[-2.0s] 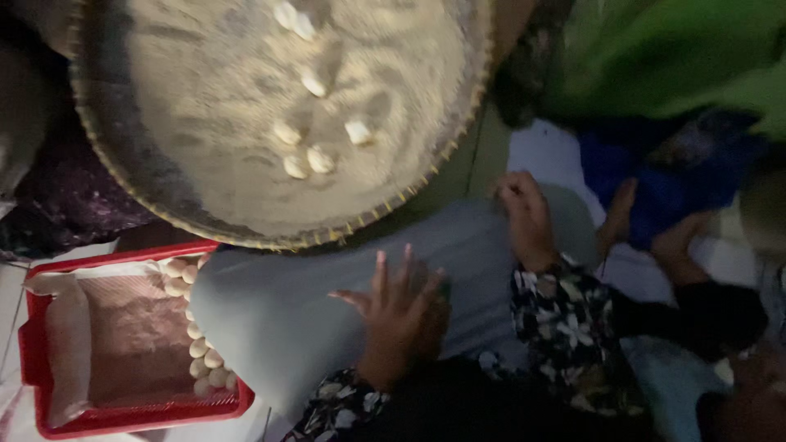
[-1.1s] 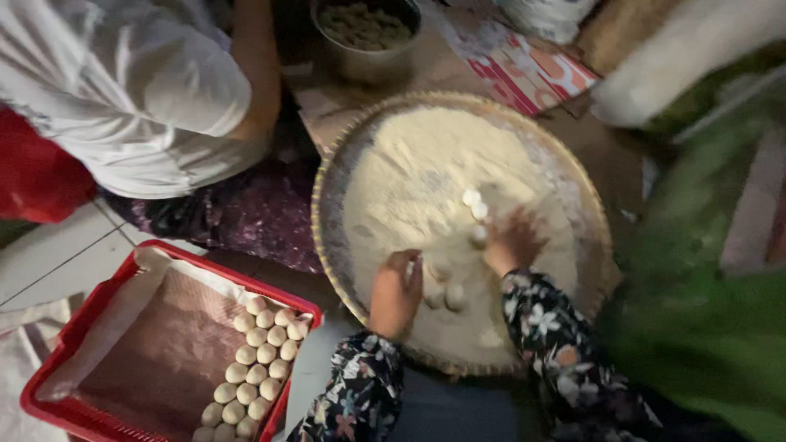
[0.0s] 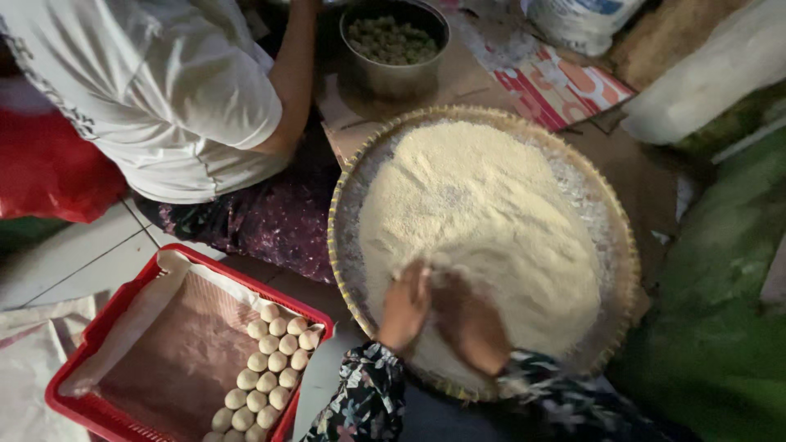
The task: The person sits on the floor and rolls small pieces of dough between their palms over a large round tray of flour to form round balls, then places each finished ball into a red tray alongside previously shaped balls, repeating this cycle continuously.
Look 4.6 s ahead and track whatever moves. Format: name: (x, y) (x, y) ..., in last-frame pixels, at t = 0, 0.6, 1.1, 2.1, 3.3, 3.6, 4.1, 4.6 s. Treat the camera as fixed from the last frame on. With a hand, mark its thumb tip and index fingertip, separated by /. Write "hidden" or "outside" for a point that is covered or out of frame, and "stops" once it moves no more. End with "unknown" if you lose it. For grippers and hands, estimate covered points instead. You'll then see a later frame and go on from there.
left hand: (425, 273)/(422, 261) (421, 274)/(414, 258) (419, 272)/(410, 256) (443, 282)/(450, 281) (445, 254)/(467, 249) (458, 254)/(494, 254) (437, 247)/(459, 229) (460, 264)/(487, 235)
right hand: (446, 324)/(439, 292) (414, 306)/(416, 266) (421, 272)/(432, 242) (500, 305)/(509, 265) (452, 292)/(454, 281) (479, 261)/(481, 236) (459, 266)/(452, 248) (485, 267)/(497, 235)

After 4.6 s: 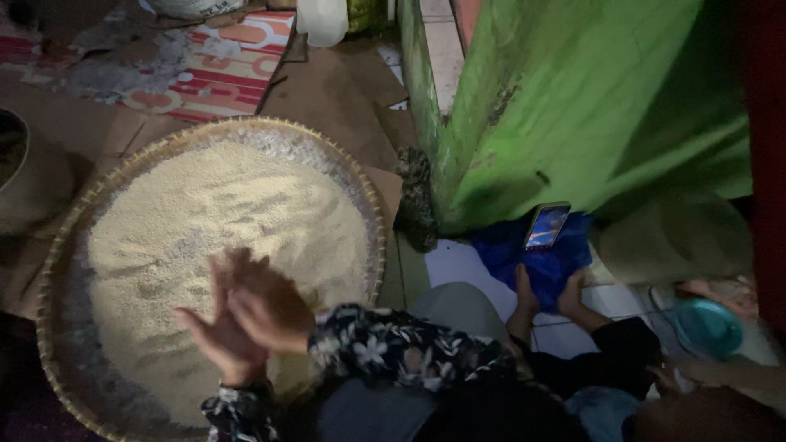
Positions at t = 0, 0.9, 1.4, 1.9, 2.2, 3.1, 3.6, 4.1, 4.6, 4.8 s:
dough ball: hidden hidden (331, 259) (334, 263) (338, 261) (361, 248) (358, 248) (359, 245) hidden hidden
left hand: (207, 306)/(230, 250) (220, 316)/(232, 275) outside outside outside outside outside outside (247, 292)/(270, 264) (195, 321)/(228, 277)
right hand: (222, 293)/(213, 254) (246, 323)/(221, 296) (340, 272)/(341, 239) (343, 280)/(337, 250) (347, 268)/(340, 248) (353, 221)/(361, 238) (351, 220)/(359, 235) (355, 211)/(356, 230) (245, 286)/(252, 289) (210, 335)/(217, 327)

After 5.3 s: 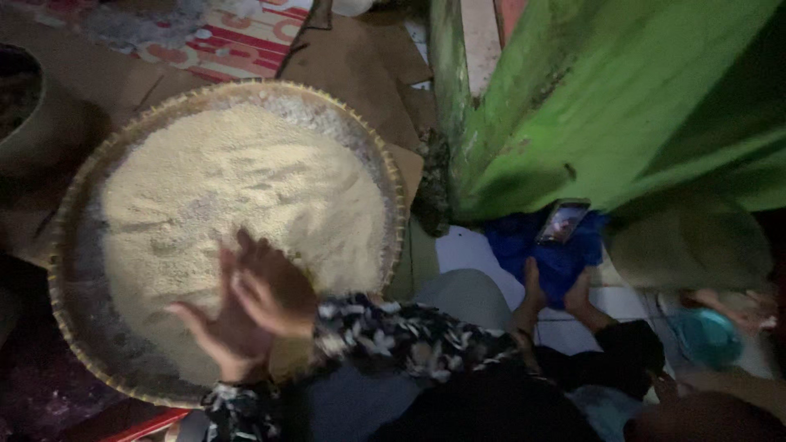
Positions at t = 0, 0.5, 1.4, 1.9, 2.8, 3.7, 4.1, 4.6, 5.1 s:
dough ball: hidden hidden (340, 230) (320, 263) hidden (284, 320) (221, 399) outside hidden
left hand: (158, 299)/(216, 226) (164, 307)/(194, 254) outside (161, 334)/(172, 308) (216, 284)/(247, 233) (230, 302)/(247, 255) (194, 394)/(210, 384) outside outside
right hand: (289, 243)/(288, 225) (210, 306)/(198, 274) (327, 235)/(336, 224) (301, 250)/(303, 254) (263, 295)/(240, 277) (274, 313)/(252, 294) (347, 340)/(340, 335) (356, 374)/(349, 371) (386, 294)/(390, 293)

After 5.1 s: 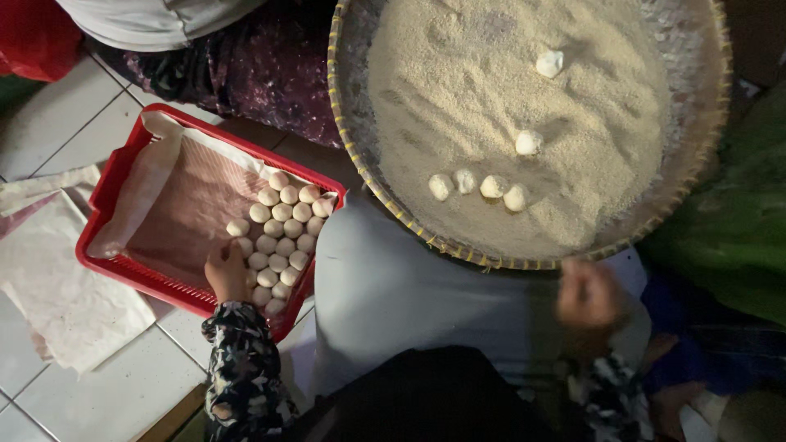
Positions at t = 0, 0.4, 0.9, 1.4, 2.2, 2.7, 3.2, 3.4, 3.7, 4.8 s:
left hand: (235, 228)/(232, 229) (223, 220)/(227, 220) (228, 213)/(235, 204) (243, 213)/(243, 209) (229, 219)/(230, 214) (227, 227)/(228, 226) (230, 229)/(229, 223) (226, 234)/(226, 229) (227, 227)/(227, 225) (231, 233)/(233, 239)
right hand: (568, 261)/(569, 263) (501, 286)/(504, 269) (522, 279)/(521, 271) (524, 297)/(523, 286) (518, 292)/(519, 290) (573, 255)/(577, 256) (529, 277)/(533, 269) (565, 275)/(568, 270) (571, 276)/(568, 268) (620, 234)/(623, 238)

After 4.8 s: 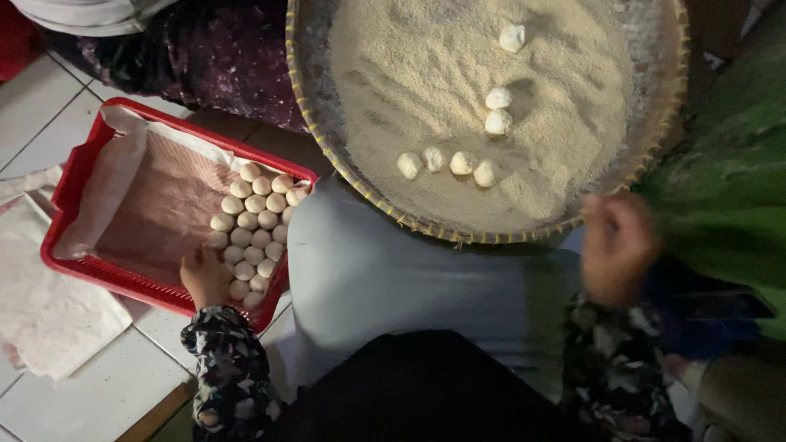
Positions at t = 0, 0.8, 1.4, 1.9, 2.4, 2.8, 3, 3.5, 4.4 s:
left hand: (205, 230)/(207, 236) (205, 231)/(206, 230) (199, 227)/(203, 230) (196, 234)/(199, 235) (191, 234)/(190, 231) (196, 223)/(192, 215) (212, 213)/(205, 199) (227, 197)/(224, 185) (477, 86)/(509, 95)
right hand: (589, 209)/(593, 213) (444, 317)/(444, 307) (465, 328)/(465, 318) (464, 342)/(465, 332) (451, 336)/(455, 328) (576, 239)/(582, 238) (556, 189)/(559, 189) (546, 182)/(553, 179) (502, 106)/(487, 80)

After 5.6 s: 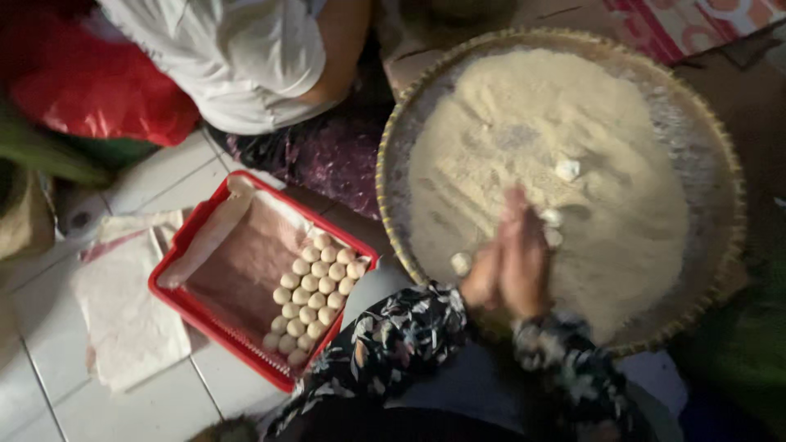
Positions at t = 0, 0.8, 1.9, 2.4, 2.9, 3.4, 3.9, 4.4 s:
dough ball: hidden (517, 269) hidden hidden (488, 218) hidden hidden hidden
dough ball: (483, 262) (483, 262) (483, 262) (483, 265) (482, 267) (482, 270) (544, 253) (560, 256)
left hand: (498, 210)/(518, 185) (297, 268)/(319, 258) (576, 212)/(598, 202) (505, 189)/(538, 169) (467, 155)/(504, 133) (271, 251)/(277, 243) (267, 286)/(272, 286) (280, 264)/(278, 257)
right hand: (519, 229)/(521, 196) (504, 259)/(508, 238) (595, 223)/(601, 189) (530, 227)/(537, 187) (495, 199)/(495, 164) (486, 283)/(476, 258) (551, 247)/(548, 237) (559, 246)/(555, 250)

